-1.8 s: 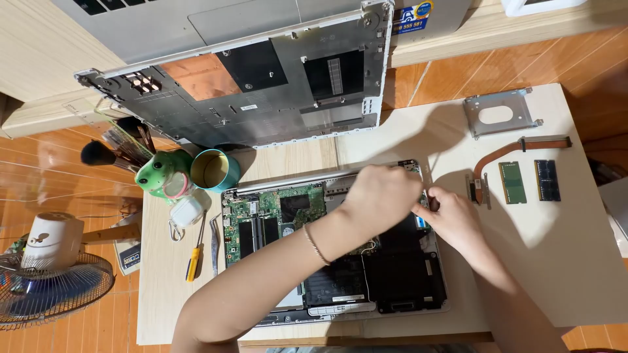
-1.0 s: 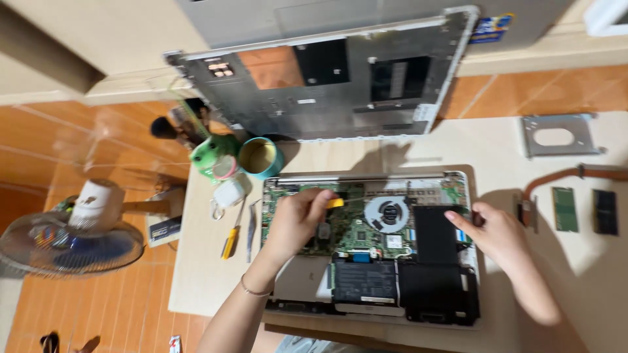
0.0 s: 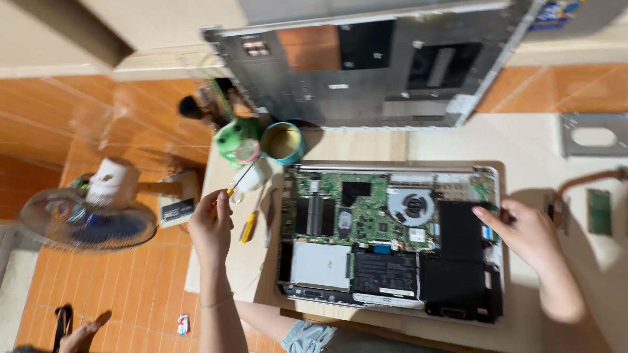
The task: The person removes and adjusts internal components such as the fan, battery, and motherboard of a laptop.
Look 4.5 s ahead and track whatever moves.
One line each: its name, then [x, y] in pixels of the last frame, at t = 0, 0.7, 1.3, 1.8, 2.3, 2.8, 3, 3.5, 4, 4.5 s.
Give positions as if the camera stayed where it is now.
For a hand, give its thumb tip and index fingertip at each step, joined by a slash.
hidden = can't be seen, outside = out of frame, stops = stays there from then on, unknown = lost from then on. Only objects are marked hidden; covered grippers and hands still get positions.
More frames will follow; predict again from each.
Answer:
red and yellow screwdriver: [231, 191] [418, 234] hidden hidden hidden hidden hidden hidden [411, 241] [389, 257]
left hand: [224, 195]/[228, 193] [406, 248]/[415, 245] [405, 260]/[408, 256] [410, 265]/[412, 260] [428, 269]/[431, 268] [423, 270]/[424, 267] [429, 270]/[431, 265] [420, 261]/[420, 261] [416, 247]/[390, 247] [386, 269]/[384, 253]
right hand: [477, 214]/[501, 225] [472, 226]/[489, 230] [471, 227]/[494, 233] [471, 227]/[495, 232] [477, 229]/[492, 226] [473, 226]/[492, 230] [474, 226]/[489, 222] [474, 228]/[497, 223] [473, 226]/[497, 231] [474, 224]/[500, 229]

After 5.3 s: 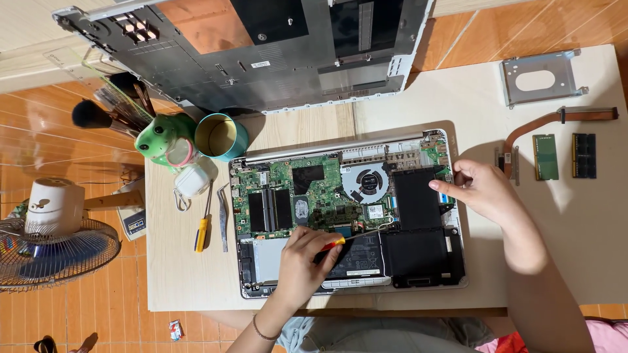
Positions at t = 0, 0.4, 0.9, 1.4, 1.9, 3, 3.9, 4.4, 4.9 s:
red and yellow screwdriver: [342, 240] [343, 241] [326, 235] [309, 221] stops
metal tweezers: [223, 218] [223, 218] [223, 218] [217, 207] [204, 204] [368, 243] [380, 236] [380, 241] [388, 252]
left hand: [338, 249]/[336, 237] [338, 249]/[336, 238] [324, 243]/[322, 234] [227, 213]/[221, 211] [212, 212]/[208, 210] [382, 247]/[384, 234] [385, 238]/[379, 231] [384, 242]/[375, 232] [381, 248]/[376, 242]

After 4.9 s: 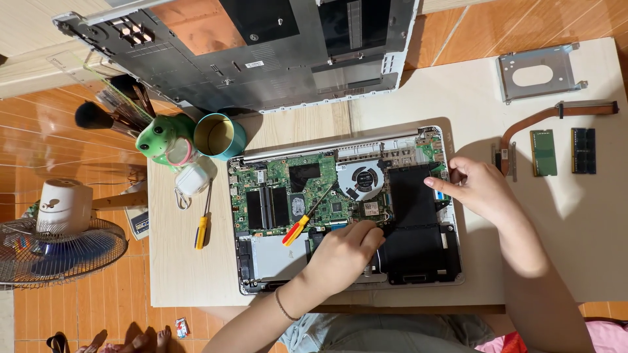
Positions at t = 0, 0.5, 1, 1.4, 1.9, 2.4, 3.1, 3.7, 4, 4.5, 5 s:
red and yellow screwdriver: [306, 218] [306, 218] [306, 218] [306, 218] [309, 200] [352, 231] hidden hidden hidden hidden hidden
metal tweezers: [377, 245] [367, 237] [364, 232] [351, 206] [341, 230] stops
left hand: [378, 244]/[373, 238] [379, 237]/[370, 230] [380, 237]/[373, 233] [343, 229]/[353, 214] [308, 216]/[308, 200] [342, 244]/[347, 240] [354, 241]/[355, 234] [391, 244]/[406, 234] [379, 242]/[385, 235] [376, 236]/[374, 235] [379, 235]/[361, 232]
right hand: [428, 184]/[450, 182] [428, 185]/[451, 182] [428, 184]/[451, 179] [428, 185]/[451, 181] [426, 184]/[451, 172] [411, 195]/[451, 150] stops

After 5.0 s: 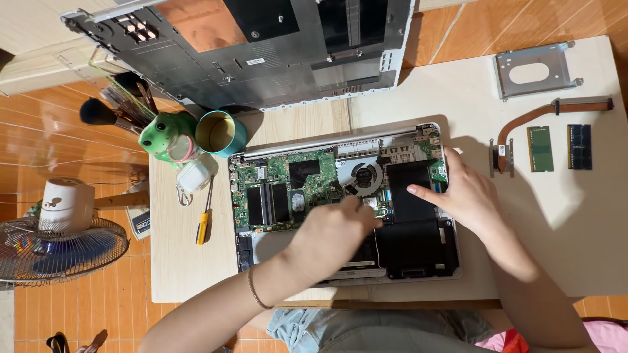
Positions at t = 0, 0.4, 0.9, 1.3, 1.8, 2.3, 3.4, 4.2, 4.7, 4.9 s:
red and yellow screwdriver: hidden [338, 217] [305, 212] stops
left hand: [377, 229]/[358, 225] [336, 211]/[334, 211] [301, 217]/[298, 211] [302, 219]/[299, 212] [303, 219]/[300, 213] stops
right hand: [410, 192]/[449, 148] [410, 191]/[449, 148] [397, 226]/[390, 220] [398, 224]/[381, 217] [393, 218]/[398, 216] [397, 217]/[390, 216] [395, 220]/[387, 215] [398, 222]/[396, 219] [394, 216]/[393, 213] [397, 218]/[400, 215]

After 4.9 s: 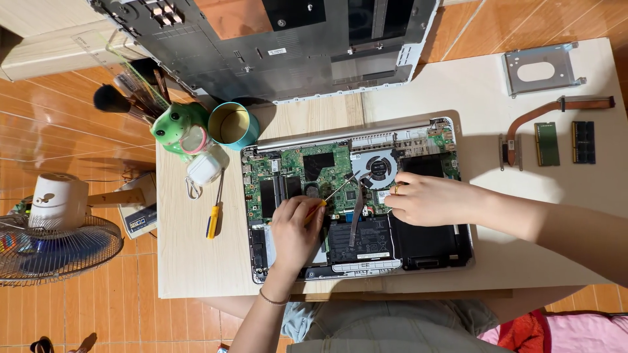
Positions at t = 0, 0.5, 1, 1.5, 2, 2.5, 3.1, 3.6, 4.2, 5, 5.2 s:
red and yellow screwdriver: [324, 202] [324, 202] [325, 202] [330, 189] [318, 197] stops
metal tweezers: [356, 214] [356, 214] [356, 214] [356, 214] [364, 215] [355, 228] [382, 215] [395, 227] [378, 228] [391, 238] [383, 241]
left hand: [322, 207]/[319, 203] [323, 207]/[319, 202] [323, 207]/[320, 202] [348, 215]/[358, 203] [361, 223]/[367, 207] [371, 232]/[373, 220] [391, 222]/[389, 212] [387, 228]/[387, 220] [387, 228]/[387, 214] [385, 236]/[393, 217] [380, 233]/[384, 215]
right hand: [410, 207]/[413, 205] [407, 211]/[414, 211] [406, 212]/[409, 207] [408, 194]/[408, 191] [415, 188]/[415, 184] [413, 187]/[412, 185] [405, 204]/[411, 186] [402, 210]/[408, 183] [402, 209]/[407, 183] [396, 205]/[406, 182] [399, 203]/[406, 184]

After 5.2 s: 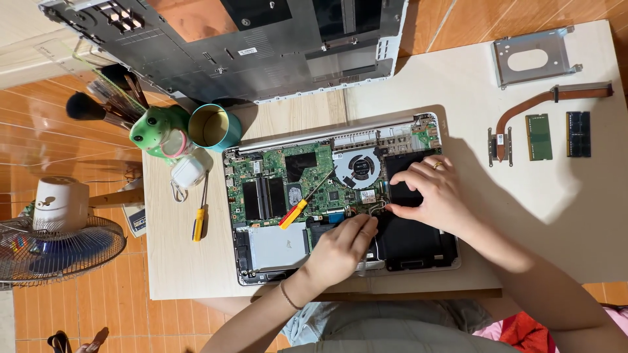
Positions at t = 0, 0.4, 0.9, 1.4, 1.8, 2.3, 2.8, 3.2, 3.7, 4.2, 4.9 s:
red and yellow screwdriver: [303, 202] [303, 202] [303, 202] [303, 202] [303, 202] [303, 202] [306, 188] [355, 205] hidden hidden hidden
metal tweezers: [370, 247] [368, 241] [367, 241] [369, 245] [356, 238] [335, 204] stops
left hand: [369, 237]/[372, 220] [372, 236]/[374, 221] [373, 236]/[375, 219] [374, 238]/[377, 223] [372, 232]/[371, 218] [322, 234]/[341, 210] [304, 200]/[304, 184] [347, 221]/[353, 212] [362, 226]/[361, 218] [385, 219]/[380, 217] [377, 223]/[375, 218]
right hand: [391, 205]/[398, 185] [391, 206]/[399, 185] [391, 204]/[399, 185] [388, 200]/[399, 186] [389, 200]/[399, 186] [397, 191]/[404, 181] [399, 230]/[391, 215] [404, 227]/[391, 209] [408, 227]/[394, 210] [406, 233]/[409, 220] [408, 230]/[407, 218]

